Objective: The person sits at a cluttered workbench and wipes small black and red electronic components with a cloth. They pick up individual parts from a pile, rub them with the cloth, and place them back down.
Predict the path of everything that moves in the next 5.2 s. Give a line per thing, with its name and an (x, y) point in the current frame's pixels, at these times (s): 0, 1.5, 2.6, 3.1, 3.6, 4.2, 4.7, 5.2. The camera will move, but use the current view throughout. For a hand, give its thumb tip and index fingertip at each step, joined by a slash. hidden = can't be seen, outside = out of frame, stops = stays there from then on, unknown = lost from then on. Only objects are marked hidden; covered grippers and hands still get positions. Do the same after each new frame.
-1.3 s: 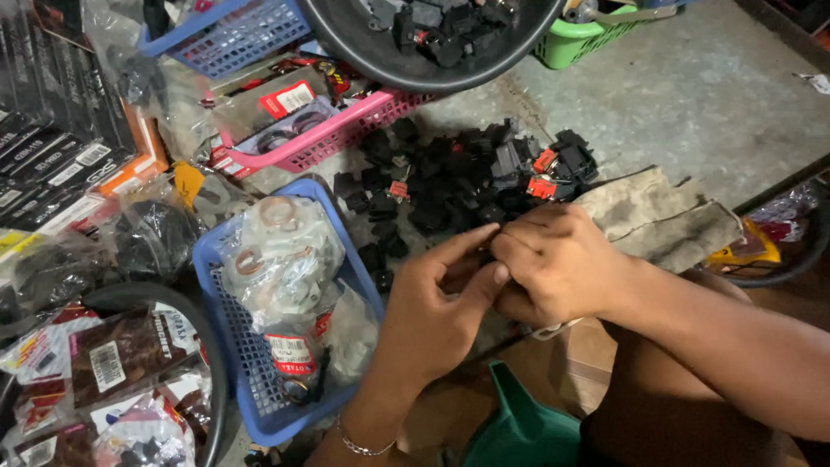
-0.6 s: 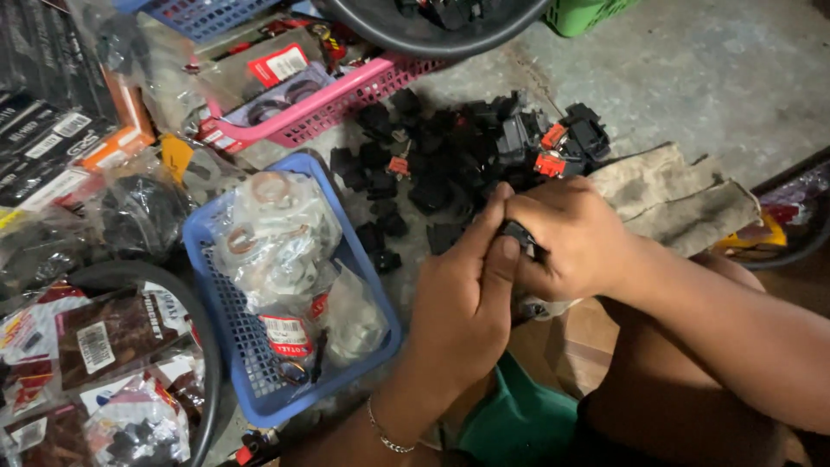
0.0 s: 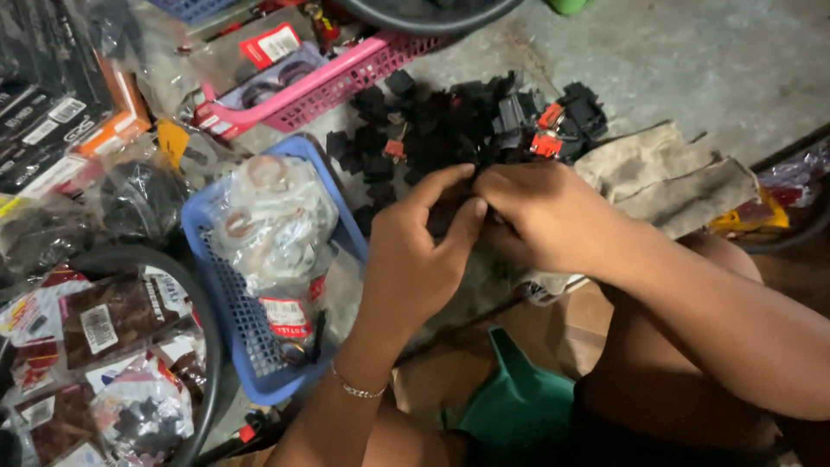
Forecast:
stained beige cloth: (655, 185) (616, 176) (627, 191) (633, 185) (644, 186) (643, 128) (659, 117) (669, 104)
small black switch: (477, 195) (435, 226) (429, 218) (449, 222) (415, 191) hidden hidden hidden
left hand: (476, 214)/(469, 173) (488, 238)/(438, 149) (452, 223)/(454, 188) (476, 222)/(482, 196) (402, 186)/(399, 160) (387, 67)/(409, 17) (433, 240)/(440, 214) (456, 223)/(461, 146)
right hand: (489, 223)/(496, 211) (478, 230)/(465, 198) (461, 232)/(499, 220) (477, 224)/(509, 226) (499, 228)/(515, 228) (718, 56)/(718, 59) (703, 86)/outside (799, 57)/outside

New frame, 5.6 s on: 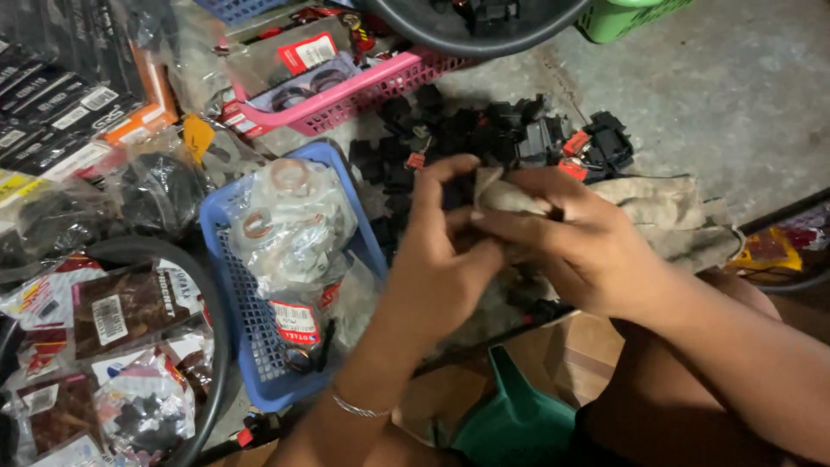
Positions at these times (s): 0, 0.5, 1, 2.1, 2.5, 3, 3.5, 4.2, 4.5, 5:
stained beige cloth: (642, 214) (662, 210) (583, 253) (637, 207) (680, 184) (665, 173) (654, 170) (648, 195) (643, 212) (662, 219)
small black switch: (464, 208) (490, 228) (514, 222) (505, 269) hidden hidden hidden hidden hidden hidden
small black switch with white symbol: hidden hidden hidden hidden hidden hidden hidden (540, 252) (498, 256) (498, 256)
left hand: (492, 256)/(473, 164) (525, 257)/(493, 171) (515, 258)/(498, 176) (531, 310)/(525, 271) (467, 233)/(475, 239) (475, 260)/(477, 244) (477, 266)/(481, 238) (515, 262)/(526, 253) (531, 261)/(525, 257) (511, 287)/(514, 256)
right hand: (523, 245)/(487, 221) (545, 237)/(504, 205) (569, 233)/(573, 226) (713, 163)/(716, 179) outside/(795, 26) (824, 44)/(741, 26) (804, 35)/(741, 30) (746, 133)/(705, 154) (571, 259)/(535, 227) (534, 268)/(512, 234)

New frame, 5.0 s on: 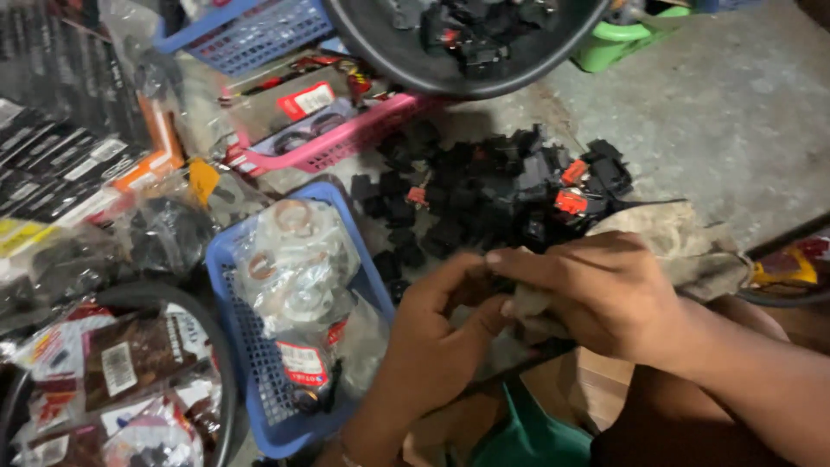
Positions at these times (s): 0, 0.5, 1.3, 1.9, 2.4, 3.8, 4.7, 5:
stained beige cloth: (655, 244) (594, 214) (611, 231) (618, 236) (637, 238) (653, 242) (651, 239) (654, 224)
small black switch with white symbol: (493, 279) (434, 255) (461, 294) (516, 313) (503, 295) hidden (489, 284) (515, 281)
left hand: (506, 310)/(508, 279) (454, 284)/(431, 241) (501, 308)/(504, 267) (538, 339)/(541, 306) (523, 324)/(522, 282) (497, 296)/(516, 276) (498, 301)/(509, 253) (520, 317)/(512, 254)
right hand: (528, 292)/(505, 259) (621, 172)/(613, 145) (550, 294)/(514, 284) (569, 281)/(542, 265) (544, 292)/(522, 283) (527, 325)/(514, 309) (548, 294)/(524, 275) (578, 275)/(576, 243)

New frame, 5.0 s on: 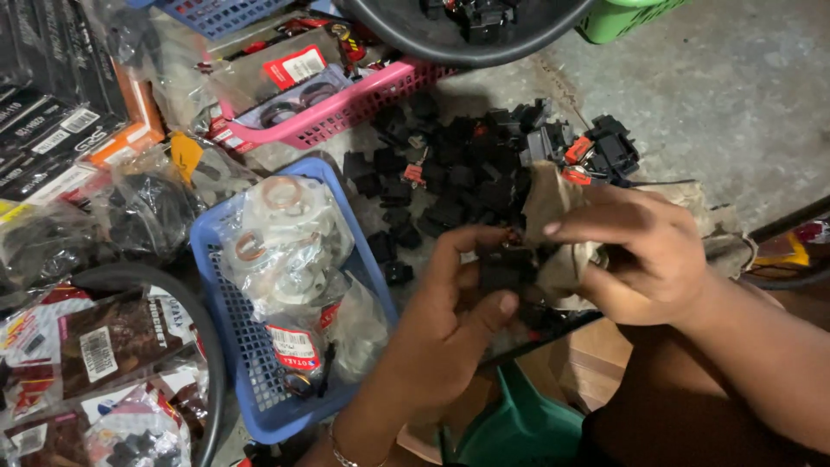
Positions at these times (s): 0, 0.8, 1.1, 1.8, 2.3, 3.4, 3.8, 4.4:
stained beige cloth: (648, 208) (656, 227) (666, 224) (664, 227) (661, 227) (677, 224) (677, 228) (675, 231)
small black switch with white symbol: (506, 269) (502, 295) (492, 272) hidden hidden hidden hidden hidden
left hand: (511, 306)/(502, 240) (517, 329)/(516, 284) (499, 303)/(500, 268) (483, 307)/(471, 240) (488, 295)/(473, 241) (487, 282)/(484, 241) (488, 278)/(488, 247) (500, 287)/(495, 249)
right hand: (570, 261)/(568, 228) (535, 290)/(507, 267) (549, 275)/(514, 251) (529, 313)/(491, 258) (523, 320)/(491, 241) (529, 289)/(502, 235) (516, 292)/(495, 241) (550, 300)/(496, 232)

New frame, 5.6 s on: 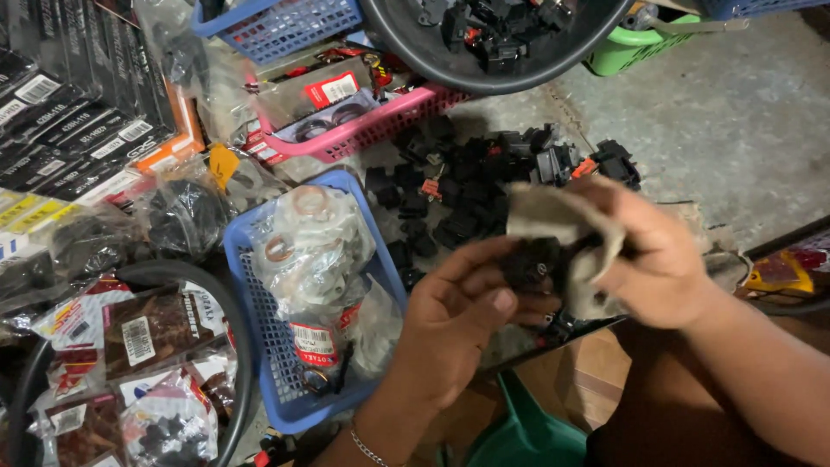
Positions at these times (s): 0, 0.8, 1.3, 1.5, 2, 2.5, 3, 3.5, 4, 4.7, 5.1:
stained beige cloth: (597, 246) (663, 241) (679, 247) (683, 242) (684, 241) (698, 235) (693, 239) (688, 235) (686, 241) (617, 262) (679, 236)
small black switch with white symbol: (532, 265) (513, 267) (523, 282) (529, 285) (522, 276) (513, 264) (511, 276) (515, 282) (526, 284) (494, 253) (531, 261)
left hand: (509, 300)/(513, 244) (515, 298)/(500, 260) (528, 310)/(512, 285) (530, 312)/(524, 299) (512, 293)/(512, 293) (507, 293)/(508, 281) (522, 303)/(529, 278) (521, 303)/(514, 292) (541, 312)/(541, 296) (484, 276)/(480, 245) (499, 294)/(488, 245)
right hand: (573, 271)/(572, 244) (557, 281)/(527, 257) (557, 297)/(529, 253) (561, 305)/(526, 260) (568, 302)/(510, 257) (584, 277)/(543, 242) (584, 282)/(529, 255) (577, 274)/(529, 264) (551, 267)/(531, 249) (606, 206)/(575, 189) (549, 293)/(552, 274)

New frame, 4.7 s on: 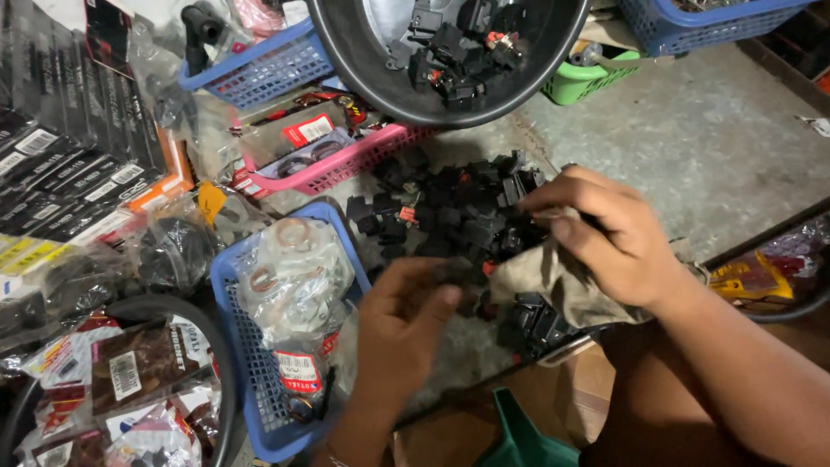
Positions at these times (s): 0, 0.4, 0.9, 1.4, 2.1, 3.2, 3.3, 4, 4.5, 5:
stained beige cloth: (571, 279) (622, 252) (563, 260) (565, 252) (543, 253) (595, 257) (595, 259) (605, 257) (620, 255) (611, 257)
small black switch with white symbol: (460, 276) (492, 282) hidden hidden hidden hidden hidden hidden hidden hidden
small black switch: hidden hidden hidden hidden (465, 279) (413, 289) (418, 292) (446, 277) (449, 276) hidden
left hand: (452, 299)/(446, 269) (463, 316)/(450, 269) (455, 305)/(456, 277) (461, 322)/(460, 302) (459, 304)/(459, 262) (457, 300)/(433, 261) (458, 298)/(438, 263) (448, 303)/(439, 264) (430, 287)/(418, 260) (447, 295)/(443, 274)
right hand: (556, 227)/(528, 213) (512, 312)/(512, 293) (575, 150)/(546, 160) (596, 162)/(578, 131) (564, 176)/(561, 165) (483, 314)/(464, 283) (487, 312)/(466, 282) (481, 307)/(504, 298) (501, 291)/(515, 293) (486, 332)/(481, 292)

